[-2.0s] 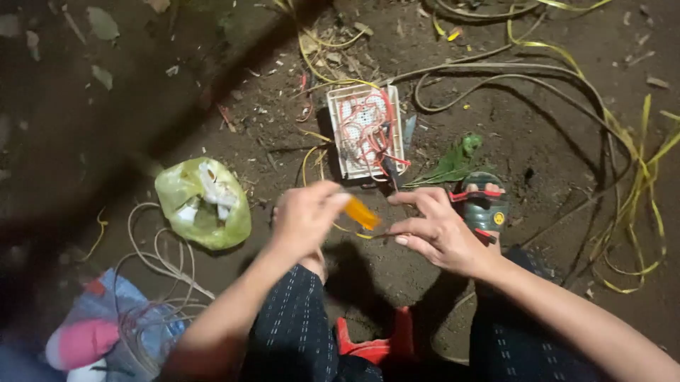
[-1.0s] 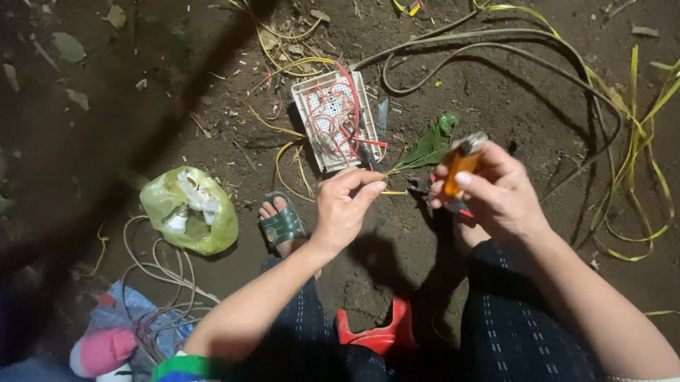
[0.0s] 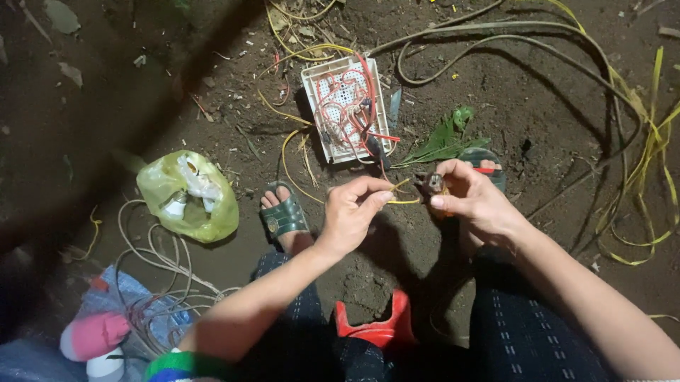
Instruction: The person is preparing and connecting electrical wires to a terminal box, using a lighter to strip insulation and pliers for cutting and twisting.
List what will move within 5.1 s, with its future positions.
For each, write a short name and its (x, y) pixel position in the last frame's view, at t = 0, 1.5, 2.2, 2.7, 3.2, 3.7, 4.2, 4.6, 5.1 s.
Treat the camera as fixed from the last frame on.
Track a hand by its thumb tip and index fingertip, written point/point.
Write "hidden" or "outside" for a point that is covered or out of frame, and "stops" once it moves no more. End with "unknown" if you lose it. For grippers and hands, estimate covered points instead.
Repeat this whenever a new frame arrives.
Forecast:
orange lighter: (437, 193) (425, 203) (426, 202) (426, 204) (425, 204) (425, 206) (427, 206) (504, 114) (501, 120)
left hand: (392, 190)/(395, 185) (399, 202)/(402, 201) (397, 200)/(401, 205) (395, 200)/(399, 204) (394, 201)/(398, 200) (393, 204)/(397, 208) (390, 203)/(393, 205) (385, 199)/(388, 203) (381, 195)/(386, 193)
right hand: (429, 205)/(430, 177) (425, 182)/(409, 173) (424, 180)/(409, 170) (422, 183)/(405, 168) (426, 184)/(411, 167) (426, 183)/(411, 167) (424, 176)/(410, 164) (484, 128)/(507, 96) (455, 199)/(452, 194)

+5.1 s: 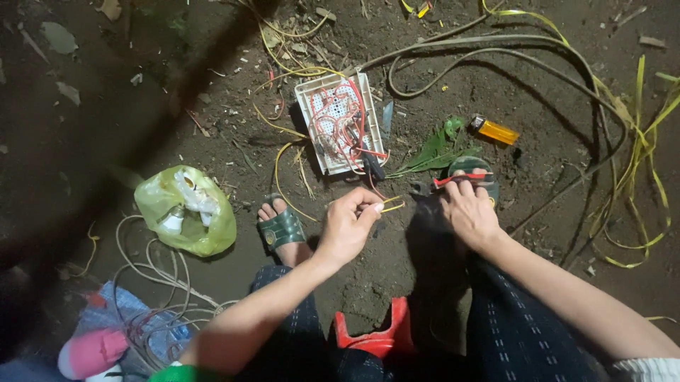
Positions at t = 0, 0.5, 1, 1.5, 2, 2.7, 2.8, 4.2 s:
red-handled pliers: (444, 189) (513, 228) (444, 205) (413, 208) (407, 208) (406, 215) stops
left hand: (378, 206)/(383, 203) (373, 202)/(378, 201) (380, 203)/(384, 202) (372, 200)/(376, 200) (372, 202)/(376, 203) (385, 218)/(388, 215) (385, 216)/(387, 217) (382, 215)/(378, 227)
right hand: (452, 207)/(449, 202) (511, 263)/(503, 254) (460, 241)/(441, 215) (443, 235)/(426, 216) (438, 236)/(419, 216) (426, 230)/(425, 228) (424, 230)/(425, 229) (430, 254)/(414, 231)

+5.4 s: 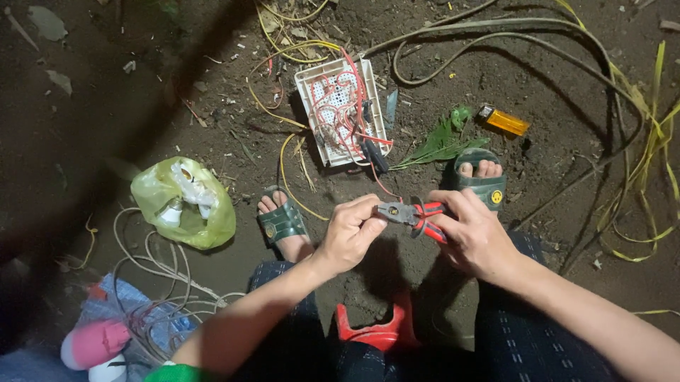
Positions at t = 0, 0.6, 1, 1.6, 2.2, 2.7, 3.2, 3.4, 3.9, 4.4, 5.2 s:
red-handled pliers: (412, 216) (416, 212) (415, 215) (431, 194) (447, 172) (453, 177) stops
thin yellow wire: (299, 203) (297, 203) (297, 204) (298, 205) (295, 200) (293, 201) (287, 206) (292, 210) (297, 210) (297, 205) (316, 213)
thin red wire: (358, 82) (358, 82) (358, 82) (358, 82) (358, 82) (358, 82) (358, 82) (358, 82) (358, 82) (358, 82) (360, 96)
left hand: (385, 213)/(387, 224) (396, 217)/(392, 222) (398, 216)/(399, 216) (390, 204)/(396, 203) (368, 199)/(371, 196) (366, 198)/(374, 195) (356, 205)/(361, 198) (376, 233)/(383, 227) (379, 231)/(389, 221) (383, 230)/(385, 193) (334, 64)/(344, 57)
right hand: (438, 234)/(428, 224) (441, 224)/(439, 218) (444, 241)/(434, 202) (439, 230)/(444, 186) (441, 199)/(445, 175) (397, 202)/(392, 200) (392, 207)/(383, 201) (405, 191)/(400, 181) (393, 237)/(383, 226) (395, 232)/(387, 221) (398, 238)/(399, 238)

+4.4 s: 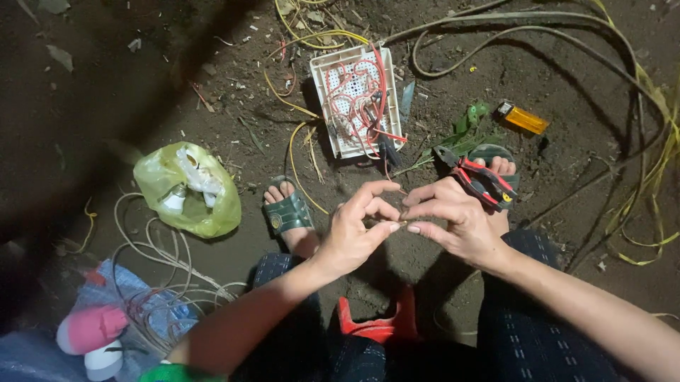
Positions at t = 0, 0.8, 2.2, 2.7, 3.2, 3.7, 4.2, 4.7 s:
thin yellow wire: (309, 196) (328, 206) (301, 186) stops
thin red wire: (382, 81) (383, 85) (387, 174) (387, 177) (389, 174) (391, 174) (387, 167) (388, 165)
left hand: (396, 225)/(400, 188) (353, 51)/(365, 43) (366, 207)/(368, 198) (369, 210)/(375, 203) (371, 208)/(376, 202) (374, 209)/(378, 204) (375, 213)/(380, 204) (379, 213)/(377, 215)
right hand: (409, 227)/(402, 216) (412, 234)/(413, 234) (378, 214)/(377, 211) (376, 216)/(375, 214) (380, 213)/(378, 211) (381, 212)/(380, 209) (386, 218)/(386, 217) (385, 221)/(387, 218)

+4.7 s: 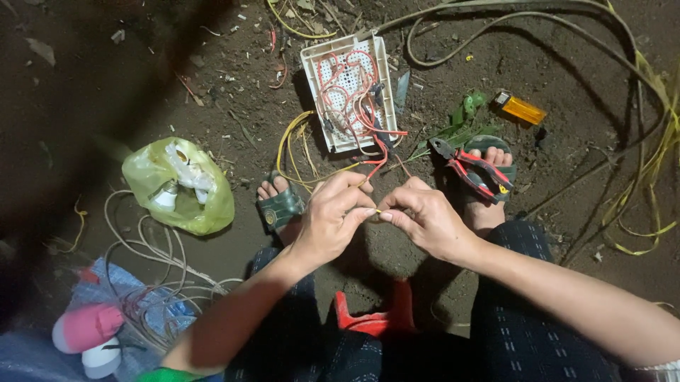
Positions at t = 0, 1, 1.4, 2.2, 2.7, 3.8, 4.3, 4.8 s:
thin red wire: (382, 158) (368, 156) (381, 165) (377, 167) (375, 168) (377, 169) (386, 165) (387, 165)
left hand: (375, 208)/(372, 209) (350, 187)/(354, 184) (364, 197)/(368, 194) (361, 203)/(361, 185) (361, 204)/(362, 195) (366, 206)/(366, 205) (369, 197)/(372, 193) (372, 197)/(369, 201)
right hand: (381, 215)/(383, 212) (384, 209)/(384, 214) (378, 205)/(379, 208) (369, 204)/(367, 205) (369, 206)/(367, 206) (371, 212)/(374, 209) (379, 202)/(379, 205) (380, 206)/(381, 208)

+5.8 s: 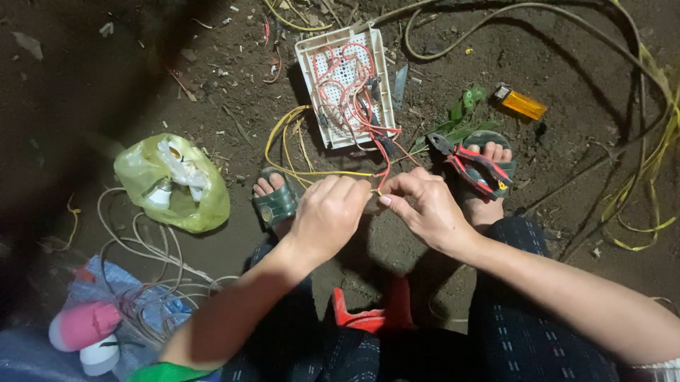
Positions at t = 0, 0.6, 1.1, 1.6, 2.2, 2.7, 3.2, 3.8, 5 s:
left hand: (361, 188)/(362, 192) (374, 187)/(363, 192) (372, 201)/(373, 196) (370, 199)/(372, 199) (377, 201)/(369, 205) (376, 196)/(374, 199) (380, 188)/(373, 193) (378, 195)/(375, 197) (364, 191)/(364, 193)
right hand: (382, 198)/(382, 196) (383, 196)/(386, 196) (381, 205)/(386, 201) (380, 201)/(389, 205) (383, 203)/(388, 204) (382, 204)/(386, 202) (383, 202)/(389, 203) (377, 207)/(390, 208) (415, 172)/(419, 146)

